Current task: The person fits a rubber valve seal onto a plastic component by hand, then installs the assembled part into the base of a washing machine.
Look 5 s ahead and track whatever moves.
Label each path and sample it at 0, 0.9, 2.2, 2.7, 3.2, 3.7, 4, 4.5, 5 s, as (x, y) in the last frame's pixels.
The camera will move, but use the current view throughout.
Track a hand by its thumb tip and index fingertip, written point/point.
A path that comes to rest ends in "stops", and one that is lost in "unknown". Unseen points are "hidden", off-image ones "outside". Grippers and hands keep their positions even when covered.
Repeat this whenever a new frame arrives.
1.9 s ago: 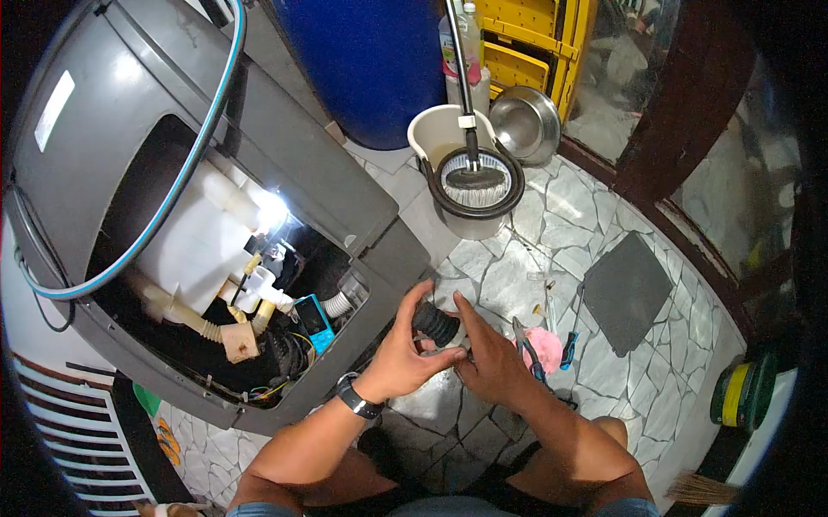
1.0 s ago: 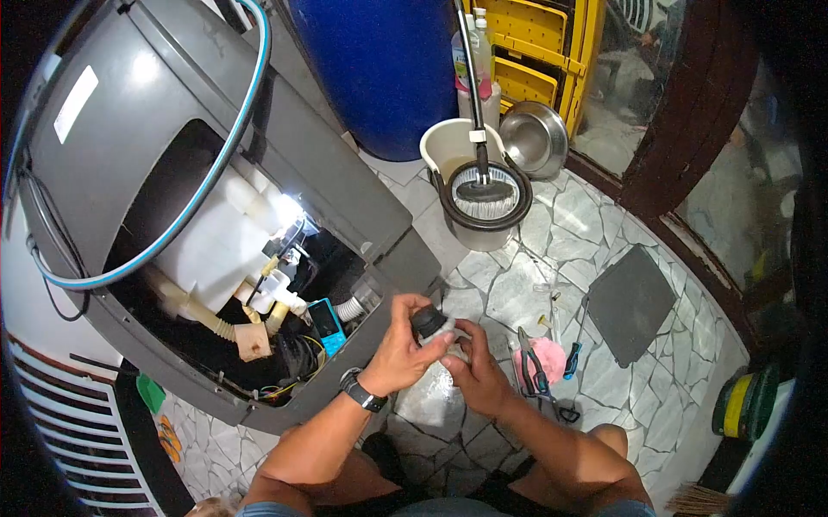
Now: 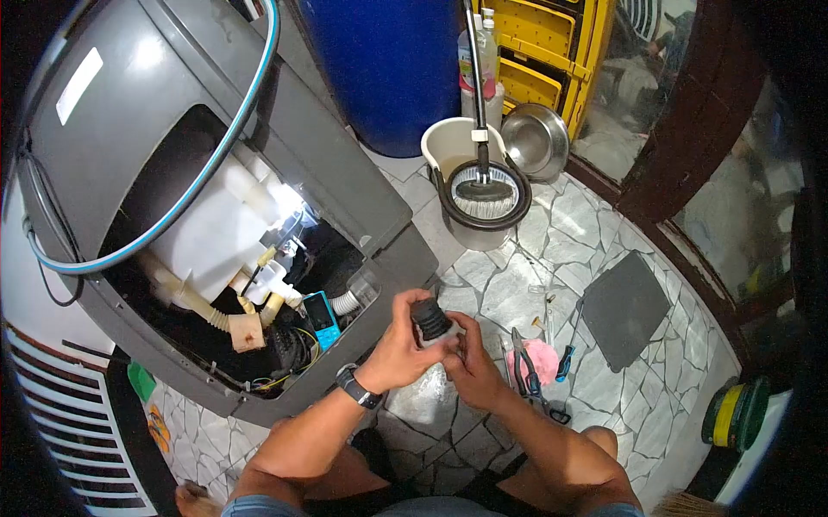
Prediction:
black rubber valve seal with white plastic stem: (433, 322) (425, 321) (433, 322) (452, 329) (449, 342) (441, 344) (445, 341) (445, 318) (416, 306)
left hand: (450, 342)/(425, 294) (445, 337)/(414, 289) (455, 341)/(429, 295) (450, 339)/(445, 309) (450, 358)/(445, 326) (448, 358)/(450, 333) (452, 357)/(452, 333) (445, 329)/(431, 282) (434, 327)/(408, 272)
right hand: (444, 354)/(453, 314) (442, 355)/(453, 315) (444, 352)/(458, 311) (458, 358)/(474, 310) (451, 377)/(461, 326) (446, 375)/(459, 324) (448, 374)/(463, 324) (441, 355)/(467, 309) (427, 348)/(439, 296)

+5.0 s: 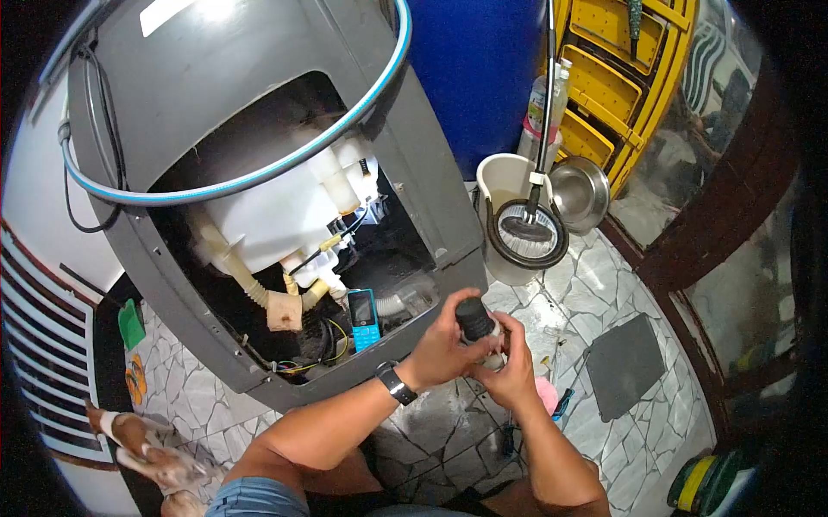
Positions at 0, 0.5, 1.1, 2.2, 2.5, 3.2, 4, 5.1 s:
black rubber valve seal with white plastic stem: (477, 322) (473, 318) (502, 360) (484, 370) stops
left hand: (493, 344)/(479, 291) (493, 340)/(486, 309) (506, 377)/(505, 348) (488, 382)/(489, 346) (493, 377)/(492, 342) (491, 381)/(494, 337) (485, 379)/(483, 347) (495, 381)/(493, 349)
right hand: (473, 363)/(498, 317) (468, 367)/(483, 320) (520, 362)/(514, 345) (495, 351)/(490, 357) (496, 355)/(500, 352) (492, 377)/(500, 357) (495, 383)/(495, 354) (493, 379)/(498, 361)

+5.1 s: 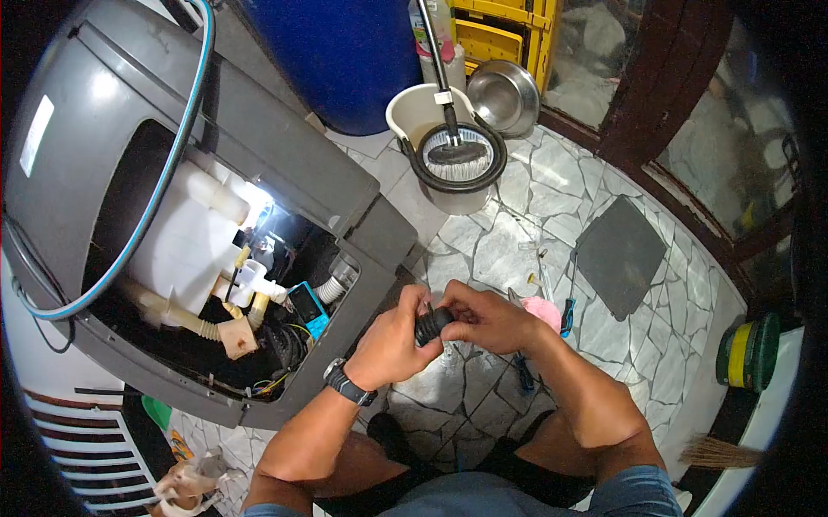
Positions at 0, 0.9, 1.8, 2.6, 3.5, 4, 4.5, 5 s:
black rubber valve seal with white plastic stem: (433, 324) (436, 332) (407, 280) (382, 286) (389, 287) (412, 285) (388, 276) (376, 280)
left hand: (445, 337)/(429, 303) (449, 350)/(434, 280) (428, 302)/(401, 259) (407, 293)/(367, 254) (418, 296)/(373, 257) (439, 320)/(425, 263) (409, 282)/(414, 275) (395, 278)/(394, 274)
right hand: (442, 336)/(445, 311) (441, 308)/(445, 315) (424, 323)/(431, 276) (416, 335)/(415, 327) (416, 329)/(412, 331) (433, 308)/(415, 301) (421, 308)/(408, 325) (424, 317)/(409, 334)

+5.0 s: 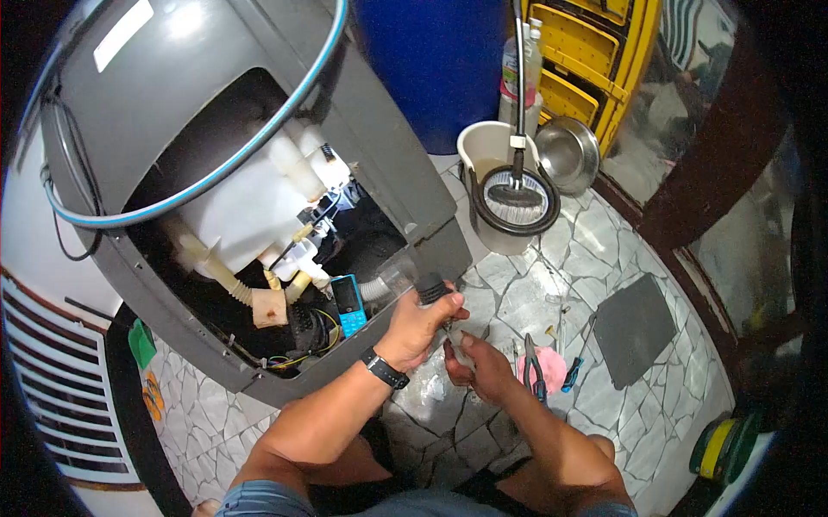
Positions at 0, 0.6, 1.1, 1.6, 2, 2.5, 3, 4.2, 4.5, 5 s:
black rubber valve seal with white plastic stem: (433, 292) (439, 299) (427, 295) (440, 302) (432, 301) (456, 307) (461, 306) (480, 312) stops
left hand: (457, 295)/(454, 291) (465, 308)/(463, 306) (451, 295)/(451, 294) (469, 312)/(461, 313) (459, 307)/(449, 302) (480, 325)/(459, 287) (449, 292)/(453, 281) (473, 305)/(472, 288) (475, 306)/(473, 292) (468, 306)/(467, 296)
right hand: (465, 337)/(444, 350) (459, 333)/(445, 349) (454, 340)/(440, 356) (462, 332)/(445, 347) (458, 343)/(441, 353) (471, 335)/(453, 323) (466, 328)/(461, 311) (481, 332)/(477, 314) stops

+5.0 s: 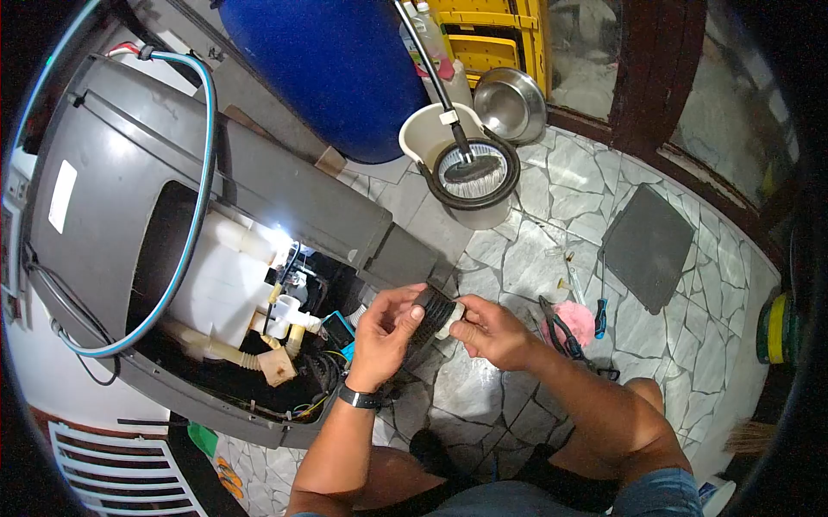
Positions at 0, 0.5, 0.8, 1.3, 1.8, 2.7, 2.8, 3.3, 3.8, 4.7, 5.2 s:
black rubber valve seal with white plastic stem: (440, 311) (441, 304) (439, 308) (431, 303) (426, 302) (420, 298) (420, 298) (425, 300) (425, 302) (426, 321) (411, 317)
left hand: (423, 309)/(422, 298) (443, 331)/(421, 291) (467, 344)/(419, 289) (447, 327)/(408, 287) (438, 320)/(411, 290) (431, 315)/(405, 280) (427, 311)/(402, 282) (436, 315)/(412, 286) (435, 315)/(411, 289) (446, 341)/(435, 292) (428, 319)/(429, 308)
right hand: (452, 328)/(447, 315) (452, 326)/(449, 297) (453, 326)/(446, 302) (451, 321)/(451, 315) (450, 329)/(446, 315) (451, 328)/(441, 309) (452, 332)/(442, 308) (449, 331)/(446, 319) (448, 335)/(450, 326) (442, 351)/(464, 317) (448, 352)/(457, 322)

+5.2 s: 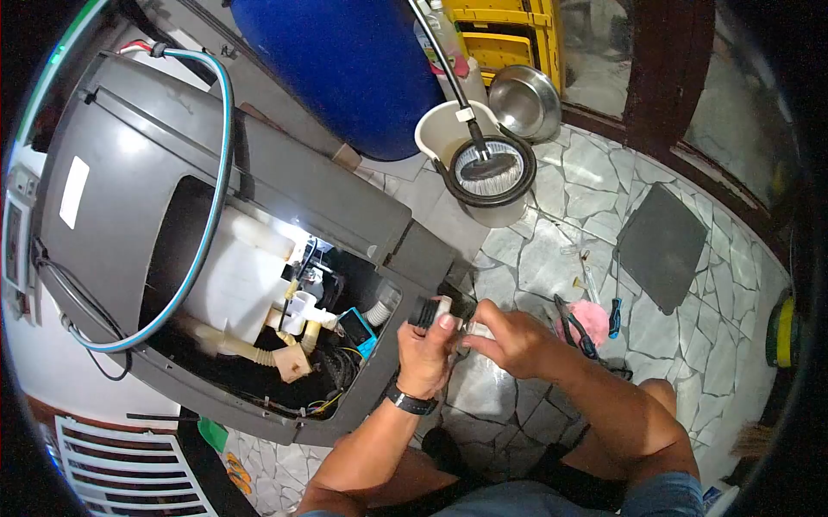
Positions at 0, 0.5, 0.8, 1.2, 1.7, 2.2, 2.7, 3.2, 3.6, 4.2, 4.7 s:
left hand: (448, 315)/(448, 304) (460, 318)/(454, 302) (448, 313)/(448, 303) (444, 313)/(444, 302) (462, 317)/(462, 312) (434, 305)/(434, 308) (455, 312)/(455, 319) (432, 305)/(432, 305) (450, 311)/(449, 313) (434, 304)/(435, 305) (460, 315)/(446, 333)

